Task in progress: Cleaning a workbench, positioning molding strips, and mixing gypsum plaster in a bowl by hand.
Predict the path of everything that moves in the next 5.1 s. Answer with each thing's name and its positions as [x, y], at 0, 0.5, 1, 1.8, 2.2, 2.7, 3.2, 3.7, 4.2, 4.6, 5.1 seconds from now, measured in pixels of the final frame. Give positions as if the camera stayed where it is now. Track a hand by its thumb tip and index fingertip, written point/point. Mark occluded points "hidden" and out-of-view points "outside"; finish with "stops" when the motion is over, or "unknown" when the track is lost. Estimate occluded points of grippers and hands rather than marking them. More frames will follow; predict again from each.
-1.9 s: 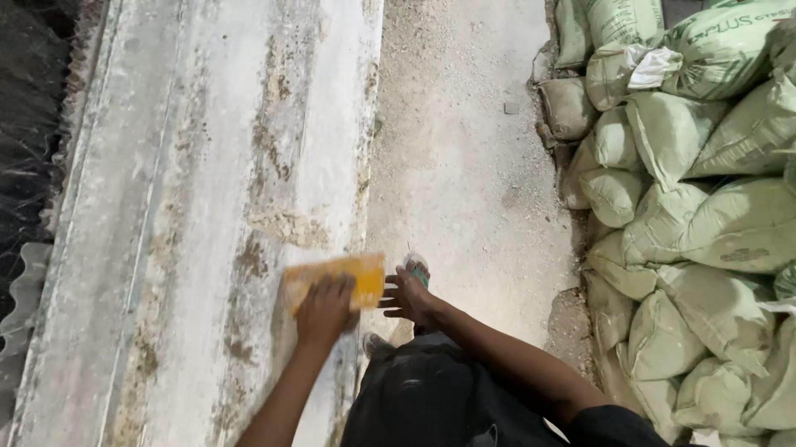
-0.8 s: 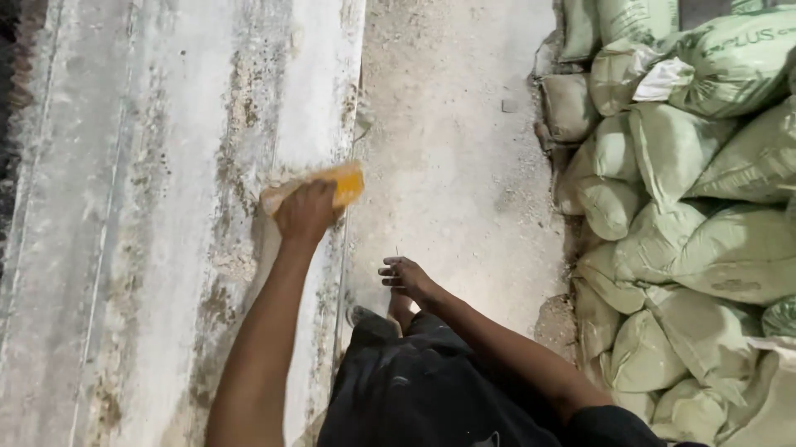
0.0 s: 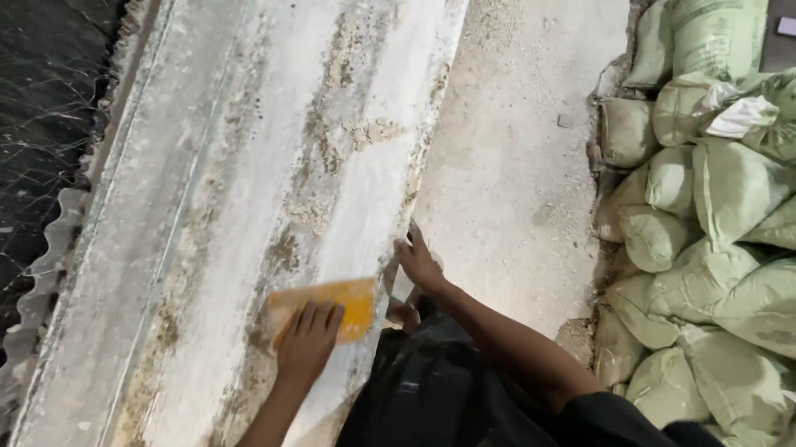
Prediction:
yellow-orange plastic scraper: [322, 312] [343, 203] [257, 423] [355, 189] [354, 234] [364, 223] [378, 230] [391, 306] [424, 216] [430, 243] [427, 253]
left hand: [330, 324]/[335, 302] [356, 203]/[360, 198] [265, 435]/[275, 414] [364, 212]/[365, 193] [361, 264]/[366, 235] [366, 233]/[371, 225] [383, 230]/[387, 227] [398, 305]/[402, 297] [434, 217]/[436, 211] [441, 247]/[442, 239] [436, 256]/[437, 246]
right hand: [400, 243]/[413, 225] [392, 259]/[409, 234] [375, 244]/[377, 211] [410, 237]/[410, 215] [460, 210]/[479, 186] [452, 206]/[464, 192] [451, 214]/[466, 208] [454, 220]/[451, 219] [485, 220]/[467, 226] [484, 228]/[465, 235] [486, 221]/[467, 224]

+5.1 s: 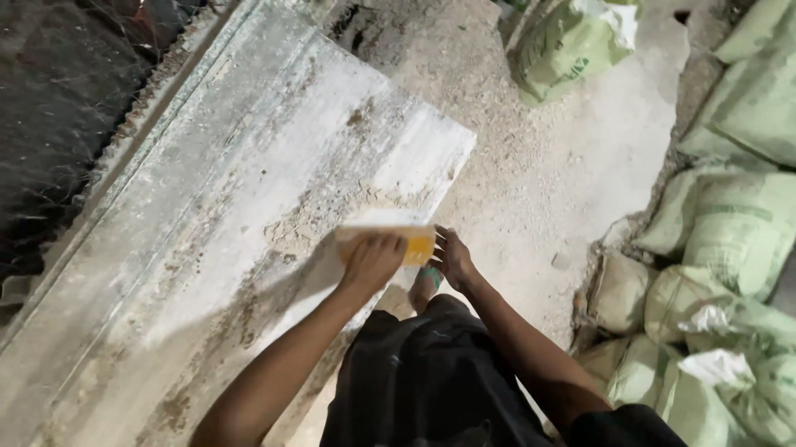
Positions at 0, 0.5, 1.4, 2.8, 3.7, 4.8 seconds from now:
yellow-orange plastic scraper: [386, 246] [405, 233] [373, 239] [380, 243] [370, 252] [396, 253]
left hand: [394, 251]/[398, 241] [412, 234]/[419, 229] [377, 245]/[389, 230] [391, 249]/[397, 235] [379, 255]/[387, 248] [408, 256]/[408, 249]
right hand: [452, 226]/[436, 225] [460, 223]/[438, 224] [430, 224]/[421, 220] [400, 254]/[405, 242] [402, 275]/[405, 257] [417, 284]/[421, 262]

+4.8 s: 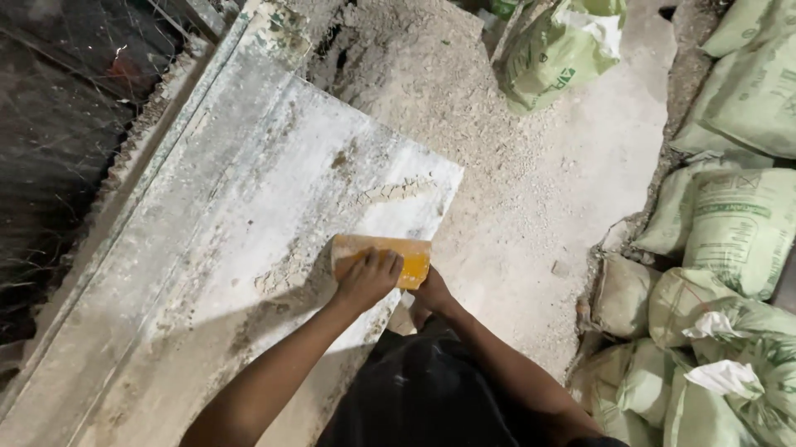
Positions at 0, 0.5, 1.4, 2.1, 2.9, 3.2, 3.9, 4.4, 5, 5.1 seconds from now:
yellow-orange plastic scraper: [381, 261] [388, 234] [380, 201] [404, 185] [403, 199] [401, 202] [409, 162] [358, 250] [367, 294] [365, 294]
left hand: [392, 264]/[393, 256] [390, 237]/[397, 228] [389, 203]/[396, 197] [412, 186]/[420, 178] [408, 206]/[415, 192] [407, 207]/[417, 194] [420, 163]/[425, 175] [357, 267]/[352, 253] [362, 291]/[333, 297] [358, 290]/[333, 296]
right hand: [405, 289]/[411, 266] [405, 272]/[423, 258] [408, 279]/[431, 271] [418, 268]/[438, 270] [438, 243]/[468, 218] [428, 226]/[448, 201] [426, 237]/[443, 210] [458, 228]/[482, 199] [474, 216]/[491, 188] [476, 211]/[492, 183]

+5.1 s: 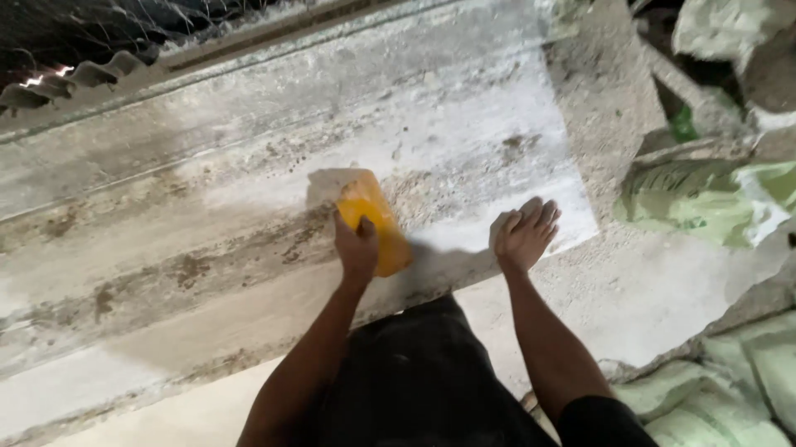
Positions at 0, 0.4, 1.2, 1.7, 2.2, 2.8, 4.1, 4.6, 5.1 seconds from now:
yellow-orange plastic scraper: [373, 225] [376, 219] [400, 162] [370, 255] [367, 246] [425, 230] [452, 145] [479, 130] [444, 184]
left hand: [371, 216]/[338, 208] [379, 204]/[354, 187] [404, 153]/[392, 127] [380, 269]/[390, 262] [364, 261]/[382, 261] [429, 242]/[441, 242] [454, 152]/[458, 160] [486, 147]/[482, 144] [444, 195]/[455, 194]
right hand: [516, 215]/[541, 201] [517, 222]/[529, 202] [513, 225]/[527, 204] [511, 222]/[523, 203] [504, 234]/[514, 211] [504, 238]/[521, 215] [480, 246]/[498, 223] stops

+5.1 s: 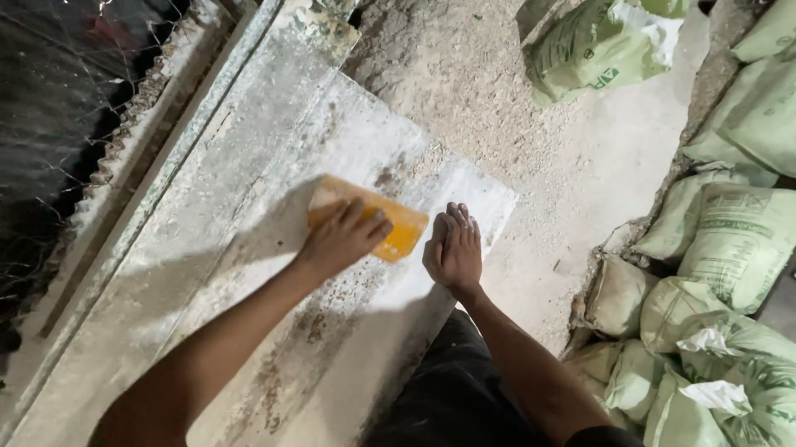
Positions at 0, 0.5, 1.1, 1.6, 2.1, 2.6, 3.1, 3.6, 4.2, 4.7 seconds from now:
yellow-orange plastic scraper: [368, 219] [416, 165] [421, 173] [413, 155] [262, 221] [245, 216] [237, 183] [228, 165] [306, 222] [460, 104]
left hand: [374, 228]/[384, 219] [423, 172]/[429, 164] [432, 181]/[439, 173] [427, 164]/[423, 159] [257, 231]/[247, 209] [231, 210]/[204, 203] [233, 179]/[225, 158] [215, 162]/[210, 150] [287, 217]/[292, 219] [452, 89]/[443, 74]
right hand: [436, 243]/[442, 213] [436, 239]/[446, 216] [434, 244]/[443, 219] [426, 253]/[429, 229] [432, 234]/[440, 207] [376, 168]/[391, 186] [336, 91]/[348, 101] [337, 86]/[352, 101] [483, 128]/[482, 110] [480, 131]/[488, 101]

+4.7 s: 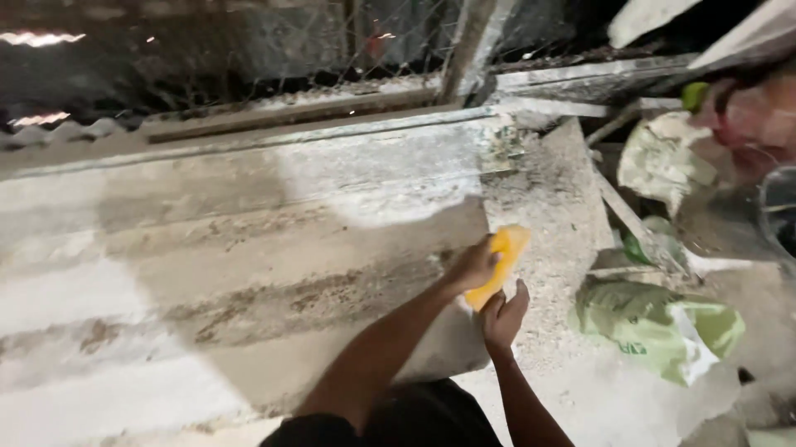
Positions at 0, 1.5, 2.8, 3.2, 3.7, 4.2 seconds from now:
yellow-orange plastic scraper: [495, 267] outside outside outside outside outside
left hand: [500, 254]/[497, 240] outside outside outside outside outside
right hand: [500, 296]/[518, 282] outside outside outside outside outside

